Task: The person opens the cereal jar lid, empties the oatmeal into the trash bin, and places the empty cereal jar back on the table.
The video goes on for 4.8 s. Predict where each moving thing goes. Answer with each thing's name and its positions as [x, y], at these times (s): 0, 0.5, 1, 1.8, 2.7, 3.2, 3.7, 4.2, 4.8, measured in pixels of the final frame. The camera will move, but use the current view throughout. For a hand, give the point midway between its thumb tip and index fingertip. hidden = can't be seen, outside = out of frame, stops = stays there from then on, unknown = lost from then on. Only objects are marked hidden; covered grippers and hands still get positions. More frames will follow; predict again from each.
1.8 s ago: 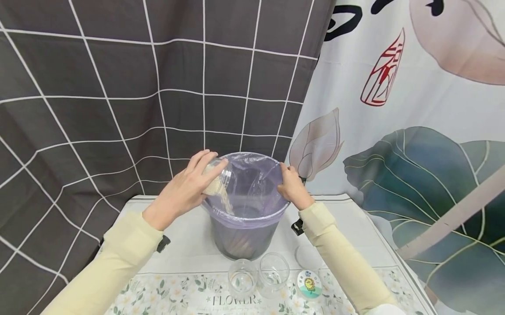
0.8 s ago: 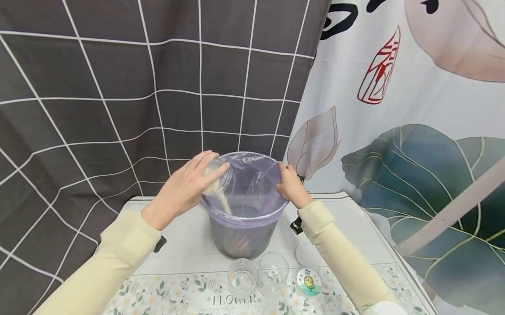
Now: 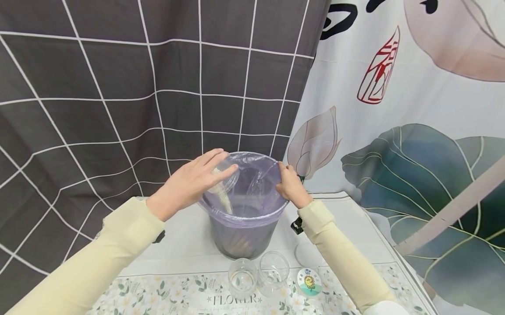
clear plastic cereal jar: [217, 175] [219, 178] [222, 179] [224, 179] [225, 183] [229, 180] [232, 180] [233, 180] [227, 181]
left hand: [223, 173] [228, 176] [230, 179] [233, 186] [219, 185] [225, 184] [225, 183] [227, 184] [237, 190]

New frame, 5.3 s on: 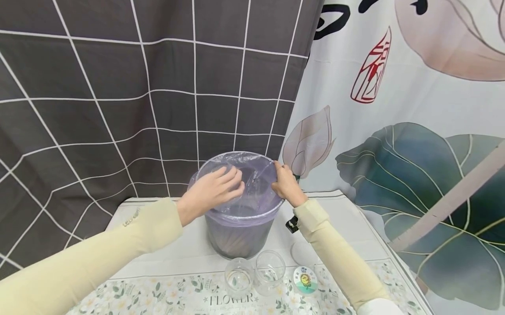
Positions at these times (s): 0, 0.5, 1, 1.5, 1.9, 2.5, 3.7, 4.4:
clear plastic cereal jar: [221, 185] [221, 183] [221, 180] [222, 178] [223, 177] [217, 178] [205, 200] [186, 228]
left hand: [231, 190] [232, 179] [227, 173] [228, 180] [227, 178] [222, 179] [210, 200] [191, 228]

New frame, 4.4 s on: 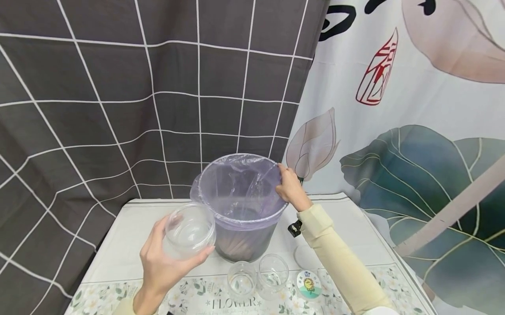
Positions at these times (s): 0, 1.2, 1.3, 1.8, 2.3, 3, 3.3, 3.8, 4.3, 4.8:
clear plastic cereal jar: [189, 232] [196, 254] [195, 258] [197, 271] [199, 277] [202, 278] [205, 280] [208, 284] stops
left hand: [195, 232] [201, 255] [201, 259] [204, 271] [204, 278] [206, 280] [209, 281] [213, 286] stops

